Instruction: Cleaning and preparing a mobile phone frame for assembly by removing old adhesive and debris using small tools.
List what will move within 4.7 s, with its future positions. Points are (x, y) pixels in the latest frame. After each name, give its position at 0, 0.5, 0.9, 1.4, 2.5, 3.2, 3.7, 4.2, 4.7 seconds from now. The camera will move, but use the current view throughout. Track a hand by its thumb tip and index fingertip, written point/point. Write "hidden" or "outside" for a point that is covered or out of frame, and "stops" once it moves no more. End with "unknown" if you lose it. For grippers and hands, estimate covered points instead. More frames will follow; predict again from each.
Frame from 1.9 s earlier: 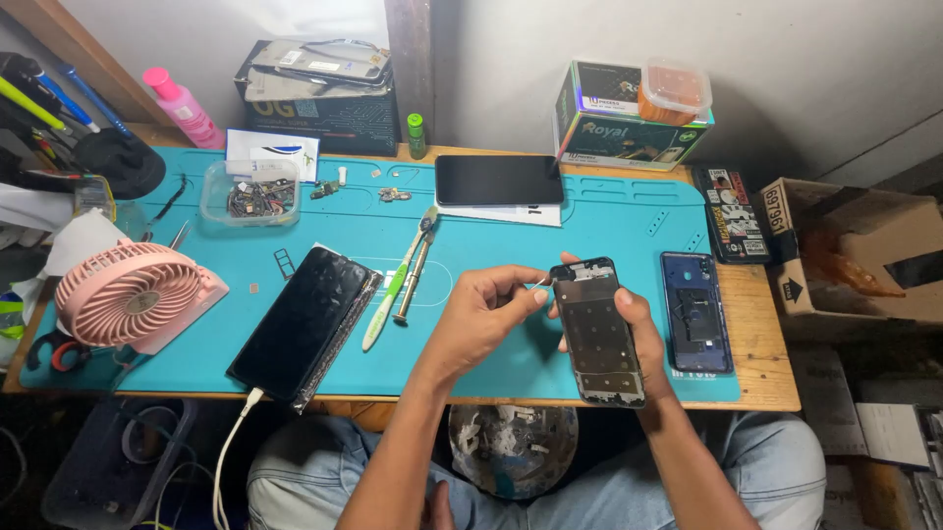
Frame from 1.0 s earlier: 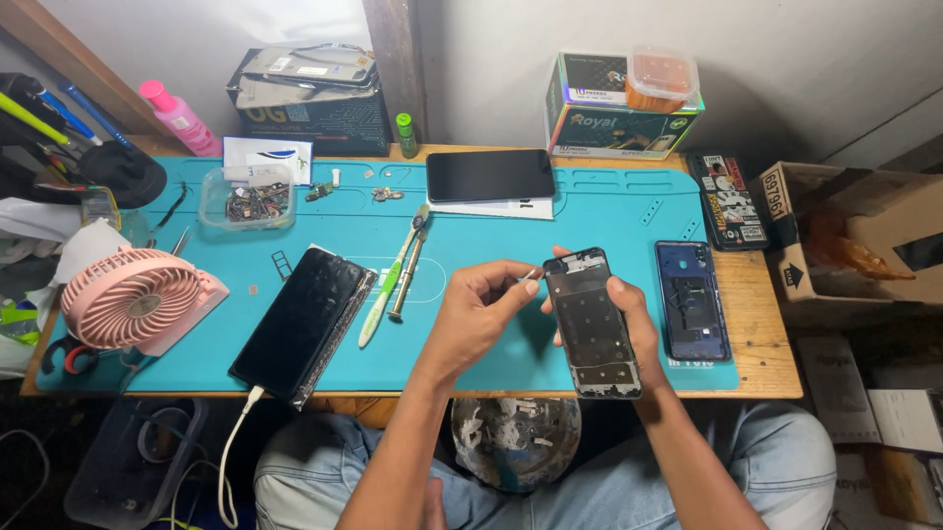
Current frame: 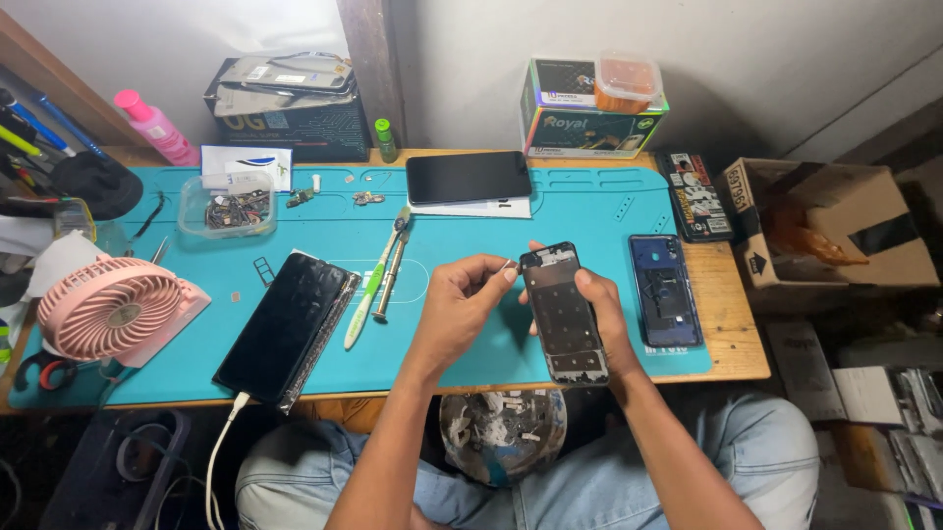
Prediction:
bare metal phone frame: (564, 314) (582, 328) (653, 302) (711, 297) (537, 237) (525, 267) (525, 291) (526, 292) (525, 280)
curved metal tweezers: (504, 268) (490, 262) (487, 259) (488, 253) (462, 267) (469, 243) (469, 248) stops
left hand: (513, 276)/(521, 274) (492, 266)/(509, 271) (491, 265)/(503, 268) (490, 263)/(500, 270) (470, 274)/(474, 276) (475, 246)/(480, 260) (472, 255)/(483, 261) (478, 248)/(487, 264) (476, 260)/(488, 249)
right hand: (577, 273)/(529, 259) (592, 275)/(557, 309) (664, 251)/(624, 245) (693, 240)/(653, 208) (515, 186)/(498, 209) (514, 205)/(492, 220) (535, 244)/(500, 267) (533, 240)/(498, 230) (534, 227)/(490, 242)

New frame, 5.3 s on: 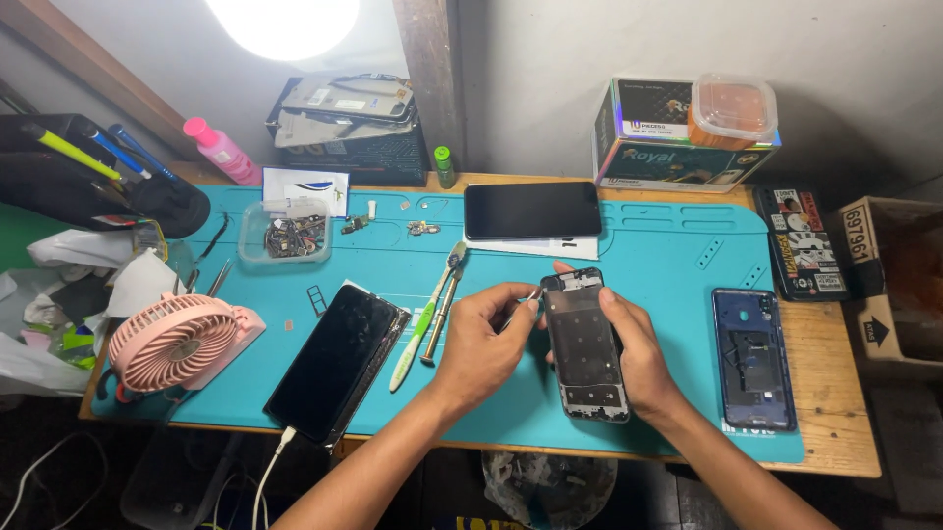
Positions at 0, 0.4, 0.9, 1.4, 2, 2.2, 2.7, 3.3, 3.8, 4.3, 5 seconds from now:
bare metal phone frame: (585, 346) (589, 349) (591, 351) (593, 351) (597, 346) (597, 344) (596, 340) (594, 343) (600, 341) stops
curved metal tweezers: (529, 297) (529, 295) (530, 297) (534, 300) (538, 313) (542, 317) (546, 333) (547, 332) (550, 337) (547, 355) (549, 355)
left hand: (535, 307)/(548, 296) (532, 305)/(548, 298) (538, 302)/(548, 294) (542, 308)/(554, 301) (543, 322)/(555, 310) (545, 327)/(560, 304) (547, 343)/(559, 326) (555, 338)/(571, 335) (552, 343)/(560, 347) (553, 361)/(562, 360) (553, 360)/(562, 359)
right hand: (601, 290)/(546, 282) (606, 295)/(551, 282) (607, 299)/(553, 279) (610, 299)/(556, 280) (618, 292)/(565, 277) (624, 292)/(572, 270) (634, 294)/(586, 260) (635, 299)/(595, 265) (641, 297)/(598, 265) stops

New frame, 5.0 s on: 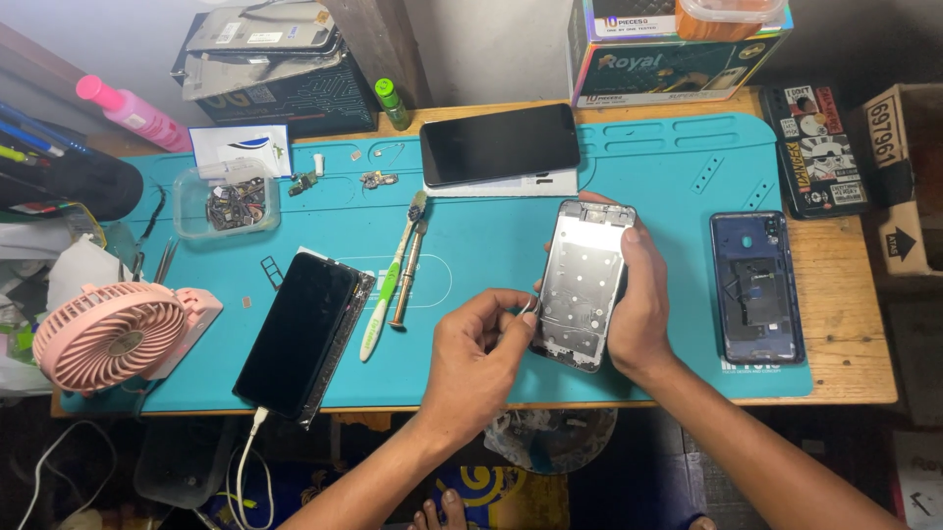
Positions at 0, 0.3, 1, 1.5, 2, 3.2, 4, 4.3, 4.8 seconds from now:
curved metal tweezers: (525, 309) (526, 320) (522, 308) (519, 312) (518, 301) (522, 289) (524, 299) (513, 328) (513, 340)
left hand: (529, 315)/(540, 312) (530, 326)/(541, 321) (524, 311)/(530, 321) (522, 318)/(528, 328) (521, 300)/(529, 311) (528, 296)/(545, 288) (537, 303)/(551, 296) (522, 333)/(535, 309) (520, 344)/(532, 334)
right hand: (630, 232)/(583, 202) (638, 229)/(599, 191) (625, 243)/(589, 202) (606, 252)/(586, 205) (590, 258)/(585, 206) (592, 257)/(581, 205) (594, 257)/(574, 210) (610, 246)/(597, 200) (608, 243)/(598, 201)

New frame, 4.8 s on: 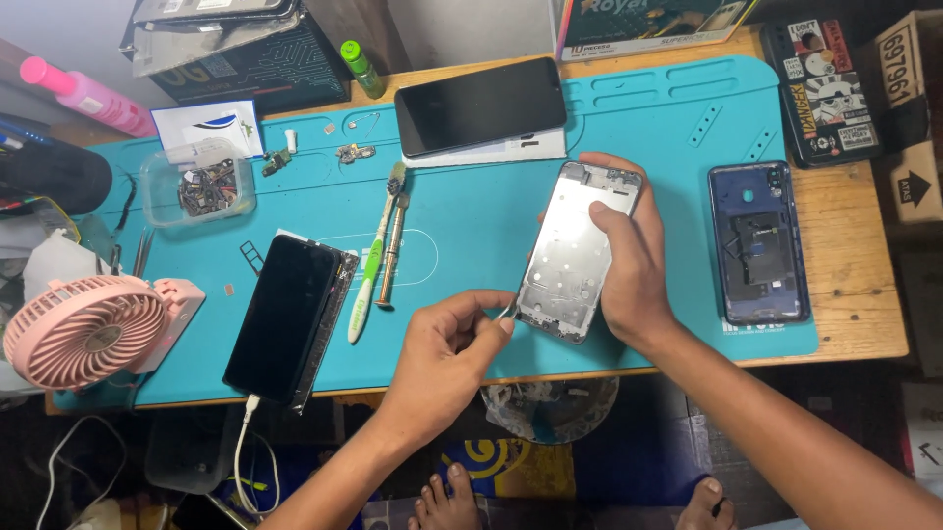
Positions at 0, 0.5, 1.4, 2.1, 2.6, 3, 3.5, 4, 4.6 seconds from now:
bare metal phone frame: (579, 250) (585, 248) (630, 243) (667, 232) (674, 243) (668, 247) (657, 253) (656, 252) (667, 250)
curved metal tweezers: (502, 314) (497, 318) (518, 291) (535, 300) (536, 296) (532, 298) (522, 295) (528, 300) (521, 295)
left hand: (509, 318)/(522, 307) (502, 321)/(519, 310) (526, 294)/(542, 289) (546, 302)/(564, 283) (546, 297)/(563, 310) (541, 302)/(555, 279) (531, 296)/(549, 286) (538, 302)/(551, 287) (532, 298)/(551, 301)
right hand: (596, 206)/(584, 162) (605, 211)/(602, 160) (713, 231)/(669, 128) (804, 196)/(695, 117) (812, 216)/(706, 122) (800, 237)/(712, 119) (772, 255)/(701, 124) (771, 246)/(689, 121) (810, 253)/(693, 119)

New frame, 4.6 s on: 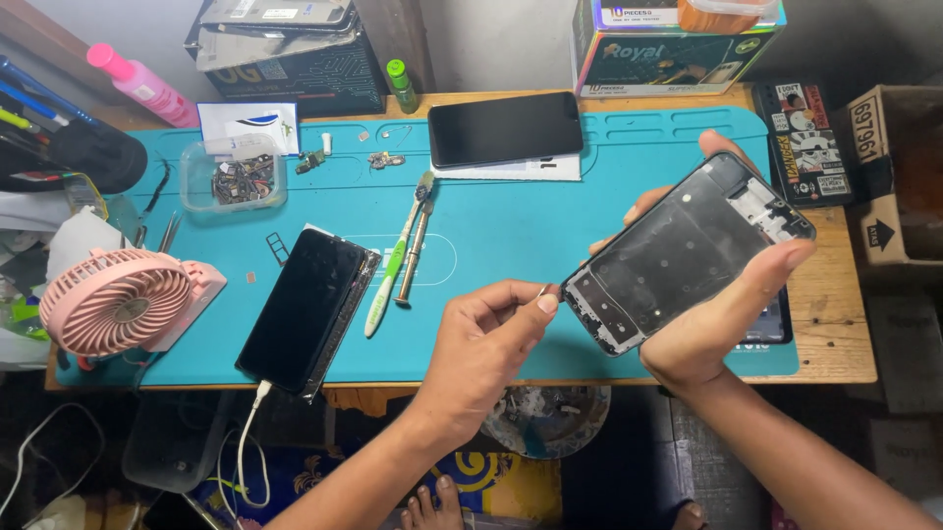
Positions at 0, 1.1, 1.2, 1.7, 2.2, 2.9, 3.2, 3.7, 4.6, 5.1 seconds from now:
bare metal phone frame: (684, 252) (686, 256) (688, 256) (687, 258) (679, 259) (671, 260) (655, 244) (634, 258) (571, 323) (579, 214)
curved metal tweezers: (541, 294) (547, 313) (548, 316) (548, 308) (545, 305) (537, 300) (540, 305) (523, 314) (453, 265) (452, 275)
left hand: (552, 297)/(566, 302) (563, 316)/(575, 308) (564, 319)/(577, 307) (559, 309)/(581, 318) (556, 307)/(574, 317) (547, 301)/(561, 296) (552, 308)/(565, 318) (560, 311)/(555, 334) (483, 264)/(492, 269) (492, 270)/(486, 264)
right hand: (809, 249)/(706, 146) (807, 254)/(718, 145) (813, 259)/(726, 140) (805, 263)/(722, 146) (802, 253)/(715, 154) (784, 252)/(700, 158) (777, 190)/(647, 142) (737, 194)/(613, 152) (601, 192)/(510, 310) (546, 239)/(544, 176)

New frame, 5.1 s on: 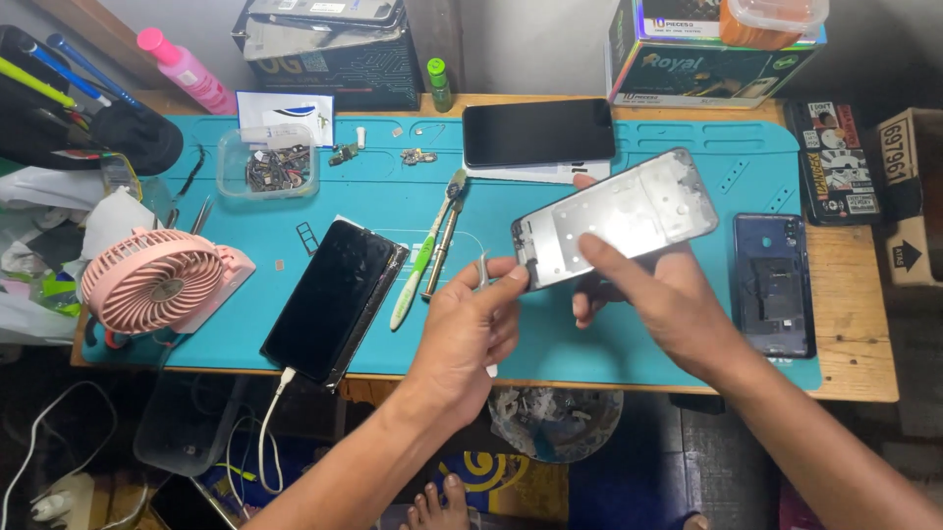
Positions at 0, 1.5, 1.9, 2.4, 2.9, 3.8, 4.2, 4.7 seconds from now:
bare metal phone frame: (616, 221) (631, 236) (622, 240) (626, 235) (624, 238) (627, 247) (636, 245) (637, 246)
curved metal tweezers: (483, 274) (519, 278) (510, 271) (511, 278) (514, 279) stops
left hand: (525, 271)/(516, 265) (524, 283)/(534, 270) (518, 270)/(533, 281) (521, 278)/(536, 274) (521, 282)/(533, 277) (528, 291)/(537, 271) stops
right hand: (585, 243)/(581, 181) (584, 250)/(574, 202) (578, 259)/(570, 206) (588, 251)/(580, 196) (584, 254)/(576, 204) (587, 257)/(588, 206) (595, 253)/(600, 200) (594, 256)/(599, 204)

